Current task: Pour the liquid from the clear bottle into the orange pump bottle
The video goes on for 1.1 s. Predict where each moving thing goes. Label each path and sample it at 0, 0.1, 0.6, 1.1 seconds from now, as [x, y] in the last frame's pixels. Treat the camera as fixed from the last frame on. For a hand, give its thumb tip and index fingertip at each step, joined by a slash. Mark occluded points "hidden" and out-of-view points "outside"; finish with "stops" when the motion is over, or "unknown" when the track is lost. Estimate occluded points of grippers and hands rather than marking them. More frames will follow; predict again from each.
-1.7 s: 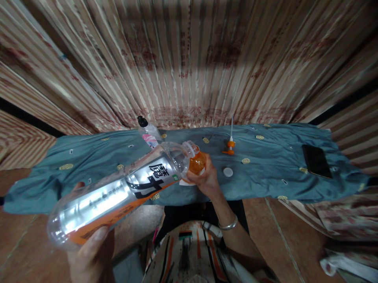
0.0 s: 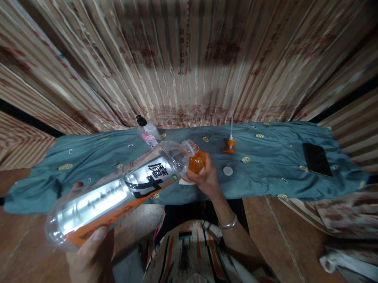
left hand: [112, 213]/[102, 202] [111, 213]/[101, 201] [111, 213]/[98, 199] [110, 215]/[94, 202]

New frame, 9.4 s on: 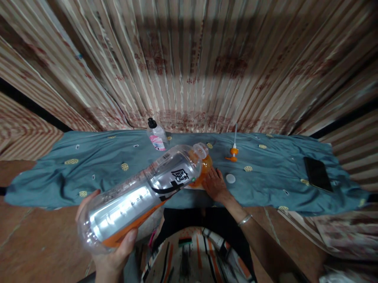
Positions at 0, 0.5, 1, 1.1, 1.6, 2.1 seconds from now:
right hand: [204, 180]/[201, 170] [219, 169]/[211, 168] [219, 170]/[216, 161] [210, 176]/[216, 158] [188, 174]/[203, 155] [189, 173]/[198, 162]

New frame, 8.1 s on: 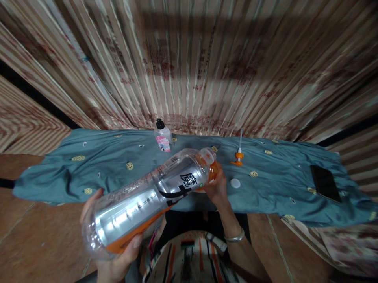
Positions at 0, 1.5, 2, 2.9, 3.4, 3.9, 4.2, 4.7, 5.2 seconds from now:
large clear bottle with silver and orange label: [148, 200] [152, 208] stops
left hand: [134, 227]/[96, 194] [145, 230]/[101, 210] [157, 231]/[101, 206] [145, 226]/[96, 206] [146, 227]/[96, 205] [157, 234]/[95, 208] [157, 232]/[96, 207] [148, 226]/[98, 206] [150, 224]/[102, 209]

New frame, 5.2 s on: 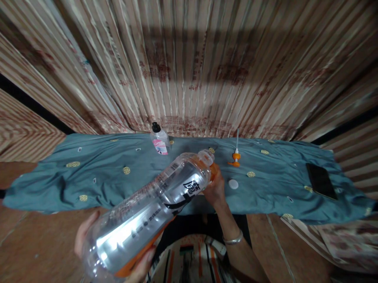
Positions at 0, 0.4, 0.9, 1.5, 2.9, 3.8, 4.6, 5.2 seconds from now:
left hand: [146, 230]/[97, 216] [147, 238]/[100, 216] [150, 239]/[92, 213] [149, 238]/[93, 214] [151, 239]/[90, 215] [151, 240]/[87, 218] [151, 238]/[91, 214] [151, 238]/[91, 214]

